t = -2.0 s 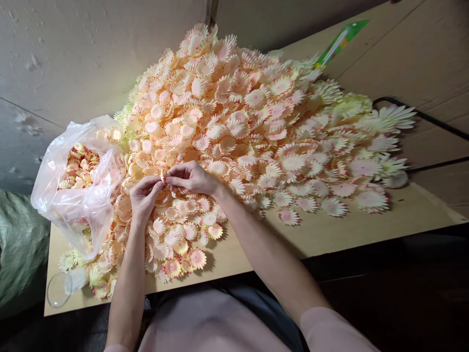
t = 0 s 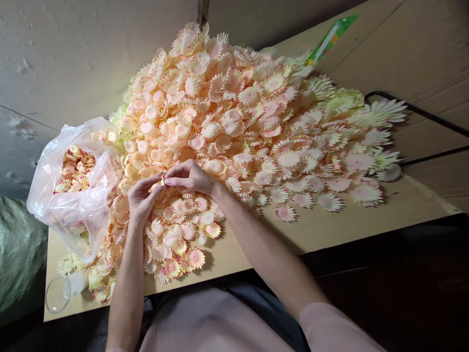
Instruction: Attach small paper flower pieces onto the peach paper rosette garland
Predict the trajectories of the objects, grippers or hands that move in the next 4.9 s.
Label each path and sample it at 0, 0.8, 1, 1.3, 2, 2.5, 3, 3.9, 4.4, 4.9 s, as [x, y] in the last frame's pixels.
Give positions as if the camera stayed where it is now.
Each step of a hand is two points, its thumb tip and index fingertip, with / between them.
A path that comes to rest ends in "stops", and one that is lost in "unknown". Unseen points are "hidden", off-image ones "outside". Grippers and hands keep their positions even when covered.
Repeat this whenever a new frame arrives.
left hand: [163, 188]/[160, 180] [166, 191]/[162, 184] [166, 192]/[163, 184] [167, 193]/[164, 185] [161, 186]/[157, 185] [146, 179]/[146, 181] [154, 182]/[145, 178] [159, 184]/[159, 181] [165, 185]/[154, 185] [164, 187]/[157, 189]
right hand: [166, 184]/[165, 185] [168, 177]/[169, 185] [168, 178]/[170, 185] [168, 179]/[171, 186] [166, 186]/[166, 188] [176, 170]/[178, 175] [170, 177]/[172, 179] [161, 192]/[168, 186] [165, 183]/[169, 181] [163, 184]/[166, 186]

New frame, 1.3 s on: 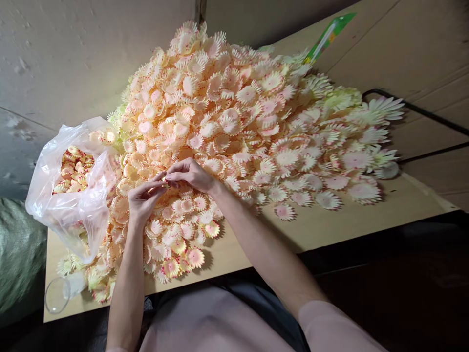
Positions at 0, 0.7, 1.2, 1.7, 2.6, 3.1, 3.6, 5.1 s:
left hand: [166, 193]/[163, 185] [160, 186]/[156, 185] [145, 179]/[145, 181] [153, 182]/[144, 178] [158, 184]/[158, 181] [164, 185]/[153, 185] [163, 187]/[156, 188] [161, 186]/[160, 181]
right hand: [167, 179]/[170, 186] [165, 186]/[165, 188] [174, 170]/[177, 174] [169, 177]/[171, 179] [160, 192]/[167, 186] [164, 183]/[168, 181] [162, 184]/[165, 185] [163, 182]/[164, 185]

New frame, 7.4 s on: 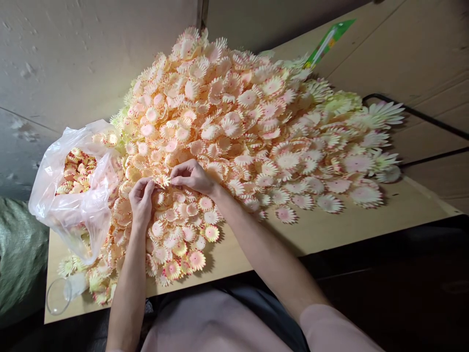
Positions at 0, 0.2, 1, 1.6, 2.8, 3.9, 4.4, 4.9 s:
left hand: [152, 183]/[154, 185] [160, 186]/[162, 187] [158, 185]/[156, 186] [161, 185]/[150, 190] stops

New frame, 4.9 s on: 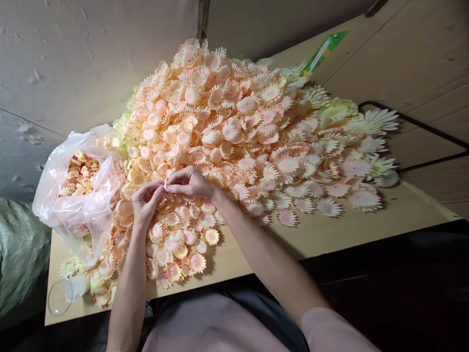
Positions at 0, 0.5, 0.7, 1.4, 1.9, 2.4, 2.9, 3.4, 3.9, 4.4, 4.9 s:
left hand: [163, 190]/[163, 188] [162, 190]/[165, 189] [166, 192]/[166, 189] [147, 182]/[152, 185] [157, 186]/[159, 190] [153, 185]/[155, 189] [150, 183]/[150, 189] [160, 188]/[159, 187] [160, 187]/[152, 184] [162, 188]/[156, 184] [166, 187]/[154, 191]
right hand: [167, 193]/[167, 192] [167, 192]/[166, 192] [168, 192]/[167, 193] [171, 188]/[172, 190] [162, 194]/[166, 189] [167, 189]/[170, 188] [173, 184]/[178, 186] [167, 191]/[169, 189] [169, 184]/[175, 181] [162, 190]/[163, 185] [167, 183]/[165, 183]

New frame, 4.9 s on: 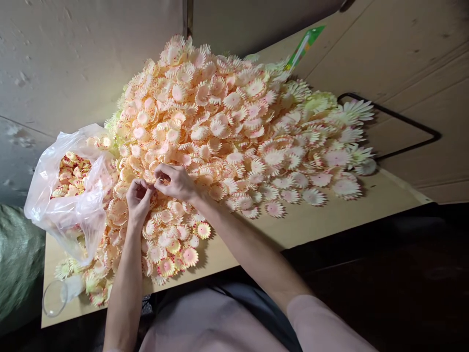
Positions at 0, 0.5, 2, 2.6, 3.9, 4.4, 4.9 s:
small peach paper flower piece: [152, 183] [166, 154] hidden hidden hidden hidden hidden
small red-tipped yellow paper flower piece: hidden hidden [203, 209] [177, 178] [160, 184] stops
left hand: [157, 185]/[146, 189] [145, 183]/[137, 185] [149, 183]/[150, 186] [157, 184]/[154, 179] [162, 191]/[160, 188] stops
right hand: [159, 181]/[157, 181] [169, 153]/[176, 153] [215, 211]/[212, 207] [184, 176]/[180, 174] [166, 192]/[162, 179] [165, 193]/[166, 181] [165, 191]/[165, 182]

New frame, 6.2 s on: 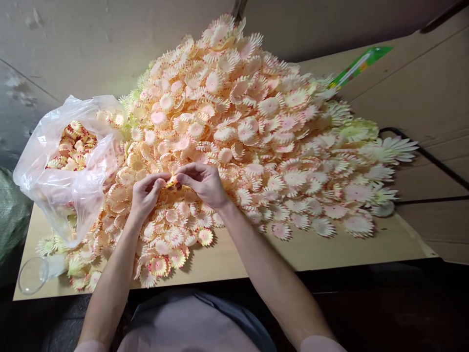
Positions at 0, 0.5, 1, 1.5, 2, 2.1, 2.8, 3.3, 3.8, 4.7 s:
left hand: [165, 181]/[168, 179] [172, 187]/[170, 178] [168, 185]/[166, 179] [169, 186]/[167, 180] [165, 182]/[166, 179] [166, 182]/[167, 179] [170, 186]/[169, 182] [174, 190]/[170, 181] [171, 186]/[170, 178] [174, 193]/[170, 178]
right hand: [178, 180]/[177, 177] [175, 185]/[177, 177] [175, 184]/[176, 177] [176, 185]/[177, 178] [178, 183]/[177, 176] [179, 182]/[177, 176] [173, 190]/[177, 180] [178, 178]/[178, 166] [175, 181]/[174, 181] [177, 184]/[177, 189]

